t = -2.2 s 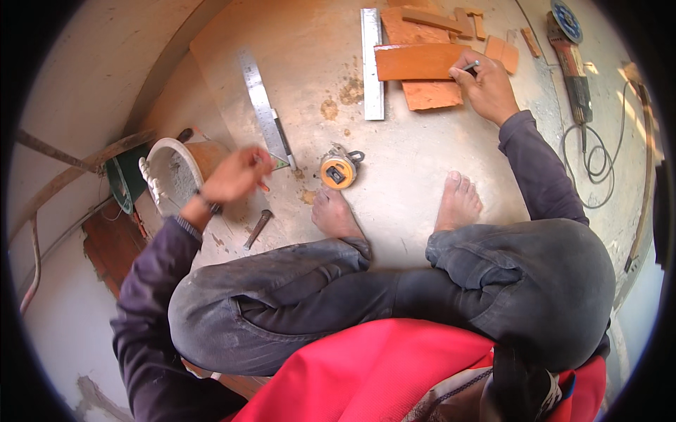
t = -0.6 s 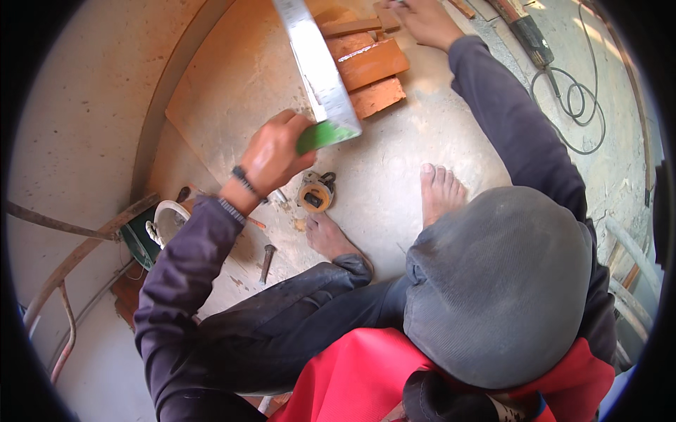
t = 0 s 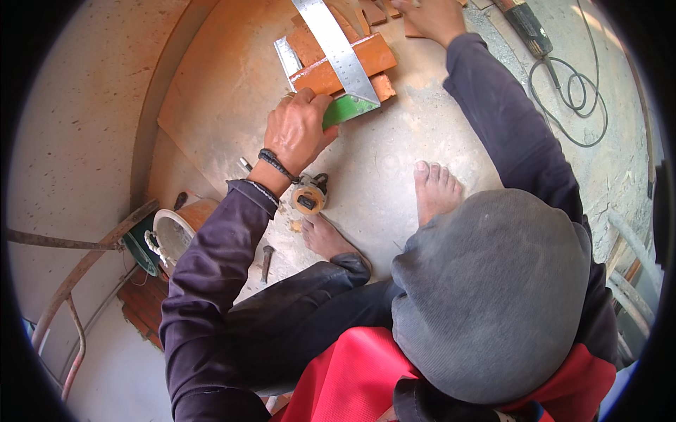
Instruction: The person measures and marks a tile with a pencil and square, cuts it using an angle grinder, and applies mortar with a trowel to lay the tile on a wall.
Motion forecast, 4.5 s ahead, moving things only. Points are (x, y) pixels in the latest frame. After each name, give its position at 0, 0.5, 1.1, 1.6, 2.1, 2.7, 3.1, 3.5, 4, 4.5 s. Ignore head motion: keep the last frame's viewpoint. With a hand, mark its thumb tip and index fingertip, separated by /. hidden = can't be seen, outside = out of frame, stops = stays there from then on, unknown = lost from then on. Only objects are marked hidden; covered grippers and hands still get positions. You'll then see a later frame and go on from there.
thin gray marking pencil: (376, 42) (393, 87) (392, 85) (394, 85) (417, 65) (362, 46) (356, 46) (357, 45) (358, 43) (395, 56)
left hand: (330, 127)/(326, 104) (326, 121)/(327, 95) (333, 111)/(349, 69) (335, 109)/(348, 67) (336, 109)/(350, 68) stops
right hand: (405, 1)/outside (369, 97)/(381, 101) (370, 96)/(380, 101) (375, 90)/(381, 95) (423, 73)/(414, 81) (366, 47)/(371, 42) (363, 44)/(369, 42) (361, 45)/(368, 48) (371, 44)/(377, 45) (362, 38)/(369, 38)

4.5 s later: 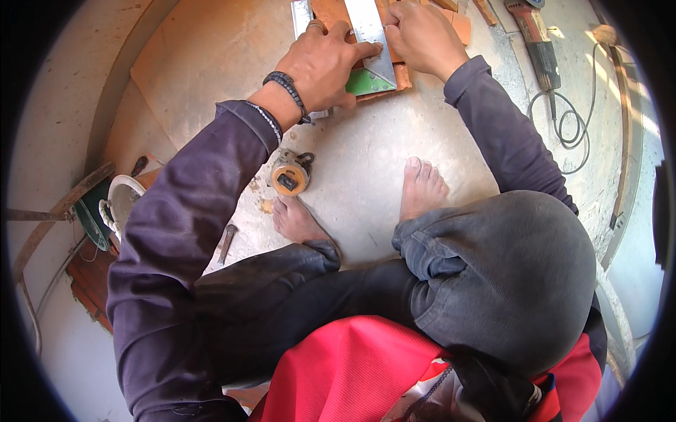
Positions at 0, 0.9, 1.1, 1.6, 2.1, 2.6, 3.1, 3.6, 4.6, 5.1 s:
try square with green handle: (370, 34) (368, 32) (343, 46) (208, 76) stops
thin gray marking pencil: (427, 52) (466, 91) (468, 97) stops
red angle grinder: (537, 40) (537, 40) (537, 40) (529, 22) (546, 53) (565, 108) (566, 94) (566, 99) (580, 92) (569, 45)
left hand: (346, 90)/(375, 48) (342, 94)/(350, 66) (313, 111)/(313, 81) (225, 130)/(211, 112) (238, 276)/(261, 258) (542, 204)/(535, 161) (536, 180)/(518, 138) (524, 167)/(509, 132) (523, 134)/(497, 87) (534, 117)/(505, 79)
right hand: (393, 24)/(398, 26) (464, 89)/(466, 84) (468, 67)/(470, 61) (516, 28)/(540, 18) (530, 39)/(528, 43) (561, 107)/(534, 76) (585, 112)/(538, 64) (593, 108)/(534, 55) (573, 81)/(542, 45) (531, 52)/(522, 16)

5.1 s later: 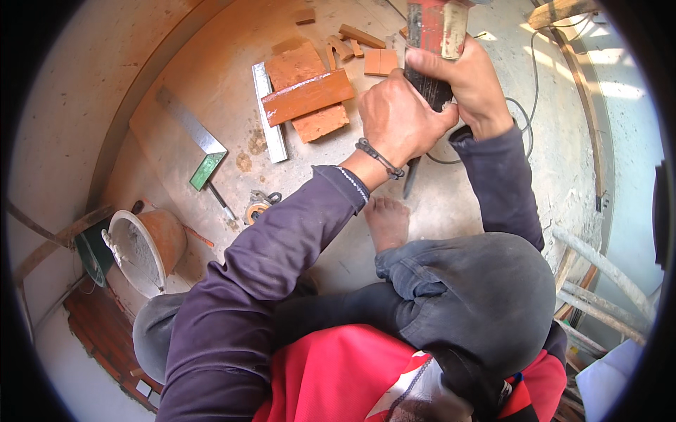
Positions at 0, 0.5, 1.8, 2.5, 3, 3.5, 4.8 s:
glazed terracotta tile: (308, 97) (308, 97) (308, 97) (308, 97) (308, 97) (311, 95) (320, 60)
red angle grinder: (435, 34) (459, 33) (451, 90) (453, 78) (417, 90) (408, 80) (318, 79)
left hand: (456, 116)/(424, 93) (464, 126)/(422, 87) (455, 157)/(418, 104) (455, 157)/(428, 95) (453, 107)/(414, 74) (324, 115)/(300, 75) (290, 92)/(279, 71)
right hand: (423, 58)/(419, 31) (446, 48)/(434, 28) (502, 85)/(445, 63) (437, 107)/(433, 83) (426, 136)/(420, 102) (397, 118)/(389, 90) (311, 112)/(331, 98)

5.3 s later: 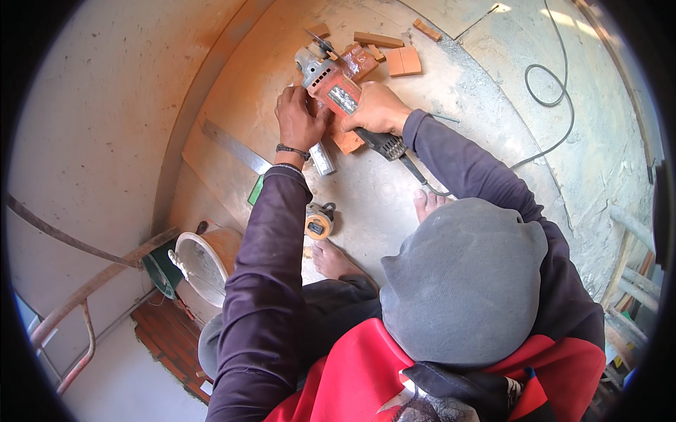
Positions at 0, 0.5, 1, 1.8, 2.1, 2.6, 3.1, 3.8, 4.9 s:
right hand: (343, 127)/(361, 112) (343, 127)/(360, 114) (344, 126)/(360, 114) (345, 126)/(360, 114) (343, 128)/(361, 115) (344, 130)/(363, 118) (343, 131)/(361, 119) (347, 132)/(366, 122) (350, 135)/(368, 124)

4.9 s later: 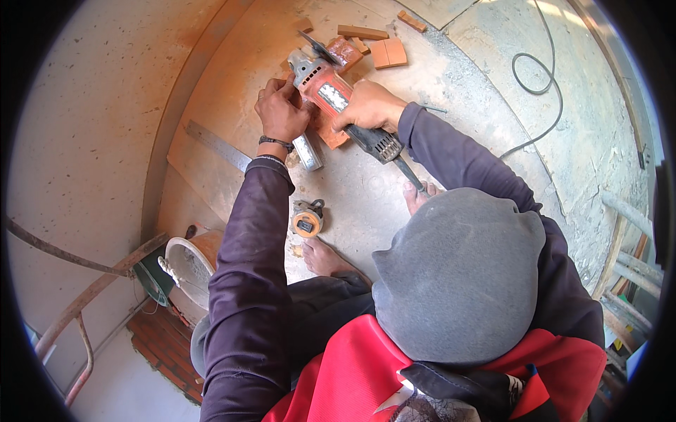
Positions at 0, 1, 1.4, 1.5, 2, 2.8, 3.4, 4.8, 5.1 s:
glazed terracotta tile: (333, 65) (335, 64) (301, 100) (302, 100) (301, 100) (299, 96) (298, 94) (313, 81) (313, 81)
red angle grinder: (330, 93) (333, 95) (337, 100) (338, 100) (338, 100) (342, 105) (346, 111) (431, 34) (442, 2)
left hand: (309, 100)/(295, 80) (305, 102)/(295, 75) (306, 101)/(295, 76) (308, 101)/(295, 75) (309, 100)/(295, 76) (307, 98)/(296, 75) (307, 103)/(290, 76) (350, 185)/(337, 172) (223, 288)/(255, 295)
right hand: (337, 129)/(354, 118) (339, 132)/(355, 120) (346, 138)/(359, 126) (346, 138)/(360, 125) (346, 137)/(360, 125) (351, 142)/(364, 130) (354, 145)/(367, 134) (424, 61)/(441, 53) (445, 23)/(457, 14)

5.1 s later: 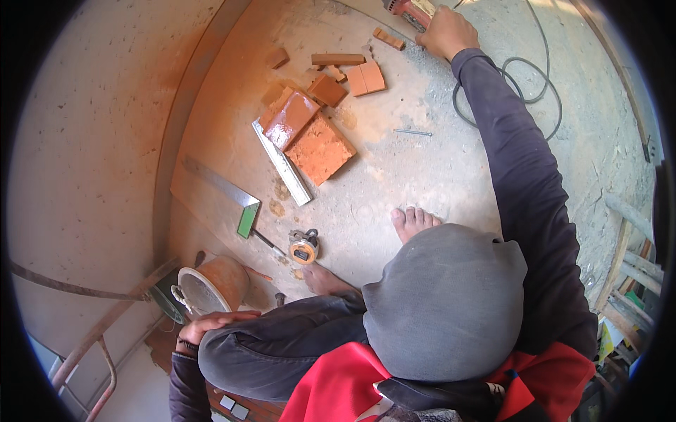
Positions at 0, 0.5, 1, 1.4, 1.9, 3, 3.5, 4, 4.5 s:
glazed terracotta tile: (290, 120) (290, 120) (296, 115) (250, 147) (200, 253) (289, 399) (221, 382) (231, 378) (239, 384)
red angle grinder: (419, 14) (420, 16) (414, 15) (397, 4) (197, 282) hidden hidden hidden hidden
left hand: (229, 320)/(258, 322) (224, 300)/(227, 295) (313, 136)/(280, 109) (275, 170)/(249, 137) (207, 289)/(201, 234) (275, 398)/(289, 391) (216, 383)/(223, 380) (227, 379)/(236, 375) (235, 385)/(242, 382)
right hand: (426, 35)/(439, 23) (417, 31)/(434, 19) (416, 38)/(438, 14) (419, 24)/outside (355, 356)/(340, 319) (220, 363)/(228, 361) (199, 372)/(198, 368) (231, 386)/(228, 380) (218, 384)/(223, 386)

